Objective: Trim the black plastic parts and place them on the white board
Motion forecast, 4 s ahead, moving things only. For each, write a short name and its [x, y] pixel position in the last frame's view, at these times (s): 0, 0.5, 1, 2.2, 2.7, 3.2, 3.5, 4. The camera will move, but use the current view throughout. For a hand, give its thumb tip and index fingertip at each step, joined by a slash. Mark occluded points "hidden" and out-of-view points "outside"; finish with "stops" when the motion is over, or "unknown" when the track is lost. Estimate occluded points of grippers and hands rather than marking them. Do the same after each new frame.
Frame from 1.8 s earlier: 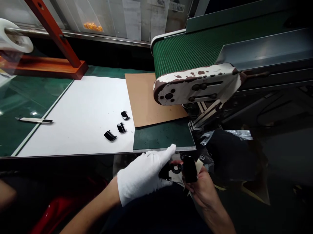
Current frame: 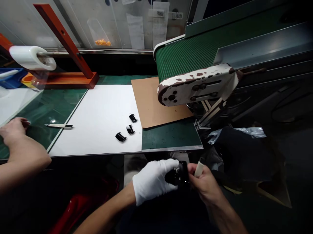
glossy black plastic part: [172, 177] [165, 120] [167, 118] stops
glossy black plastic part: [184, 175] [209, 169] [191, 165] hidden hidden hidden hidden [206, 158]
cream-handled trimming knife: [199, 170] [223, 171] [212, 165] [210, 168] [210, 170] [210, 172] [259, 177] [268, 156]
black plastic sprue: [197, 174] [213, 174] [201, 163] [194, 173] hidden hidden hidden hidden
left hand: [179, 188]/[182, 172] [170, 124]/[167, 116] [189, 174]/[180, 135] [191, 179]/[200, 157] unknown
right hand: [180, 178]/[187, 179] [211, 165]/[205, 169] [200, 162]/[195, 164] [195, 164]/[197, 175] unknown

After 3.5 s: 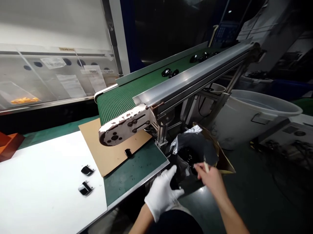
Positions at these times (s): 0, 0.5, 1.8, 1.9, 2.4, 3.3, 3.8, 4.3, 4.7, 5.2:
glossy black plastic part: hidden hidden hidden hidden hidden hidden hidden hidden [96, 198] [91, 204]
cream-handled trimming knife: [206, 168] [198, 152] hidden hidden hidden [194, 175] [189, 174] [176, 178] [179, 218] [176, 220]
left hand: [180, 191]/[176, 166] [172, 195]/[155, 159] [165, 211]/[141, 164] [164, 211]/[142, 164] [164, 213]/[141, 164] [161, 202]/[140, 165] [160, 194]/[138, 161] [150, 222]/[132, 165] [162, 206]/[137, 161] [163, 199]/[143, 158]
right hand: [193, 163]/[193, 166] [195, 146]/[190, 156] outside/[159, 186] outside/[158, 185] outside/[158, 185] [145, 226]/[158, 184] [144, 217]/[158, 188] [175, 171]/[167, 181] [171, 176]/[164, 198] [159, 193]/[165, 208]

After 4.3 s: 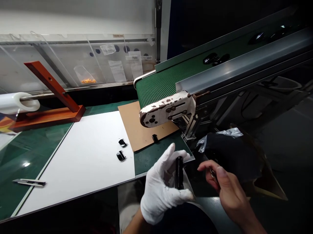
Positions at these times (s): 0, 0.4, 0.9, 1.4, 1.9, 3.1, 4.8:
glossy black plastic part: [155, 138] [155, 138] [155, 138] [155, 138] [155, 138] [157, 140] [178, 175]
glossy black plastic part: [179, 173] [178, 161] [168, 165] [126, 172] [112, 174] [109, 169] [109, 169]
cream-handled trimming knife: [213, 174] [206, 212] [201, 212] [195, 209] [189, 207] [200, 189] hidden
left hand: [194, 202]/[174, 146] [199, 194]/[176, 144] [194, 188]/[179, 144] [186, 185]/[179, 151] [122, 173]/[112, 161] [163, 145]/[159, 133] [190, 189]/[174, 151]
right hand: [216, 167]/[199, 173] [202, 171]/[190, 187] [187, 182]/[188, 196] unknown

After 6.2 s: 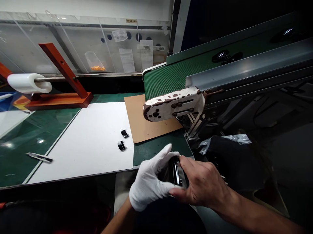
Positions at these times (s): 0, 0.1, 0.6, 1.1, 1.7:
glossy black plastic part: [175, 171] [174, 170] [173, 168] [170, 164] [171, 168]
left hand: [181, 192]/[169, 145] [180, 191]/[168, 145] [180, 187]/[167, 145] [179, 181]/[165, 142] [177, 190]/[166, 145]
right hand: [170, 194]/[177, 165] [170, 193]/[177, 163] [172, 186]/[177, 166] [167, 183]/[175, 156] [167, 187]/[174, 163]

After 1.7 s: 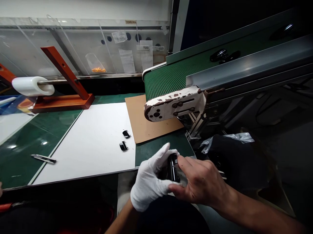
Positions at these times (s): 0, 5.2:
glossy black plastic part: [173, 168] [107, 155]
cream-handled trimming knife: [220, 174] [184, 204]
left hand: [179, 190]/[168, 145] [172, 204]/[161, 157]
right hand: [169, 187]/[176, 163] [178, 182]/[186, 191]

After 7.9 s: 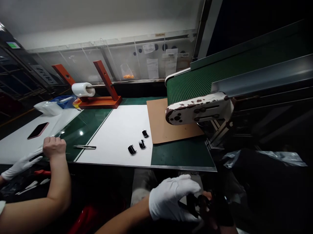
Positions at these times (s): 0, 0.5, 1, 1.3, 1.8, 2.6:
cream-handled trimming knife: hidden [218, 209] [222, 217] [220, 220] [218, 191] [210, 190]
glossy black plastic part: [192, 203] [201, 188] [178, 140] [170, 132] stops
glossy black plastic part: [215, 208] [247, 193] [224, 194] [219, 191] [197, 189] [186, 177]
black plastic sprue: [203, 204] [236, 192] [239, 194] [232, 197] [208, 186] hidden
left hand: [208, 224]/[203, 197] [179, 174]/[180, 158] [148, 154]/[149, 146] [160, 138]/[159, 134] [203, 219]/[202, 168] [186, 183]/[192, 161]
right hand: [210, 201]/[203, 197] [245, 193]/[236, 192] [234, 193]/[232, 195] [227, 194]/[223, 197] [208, 185]/[204, 190] [194, 173]/[191, 171]

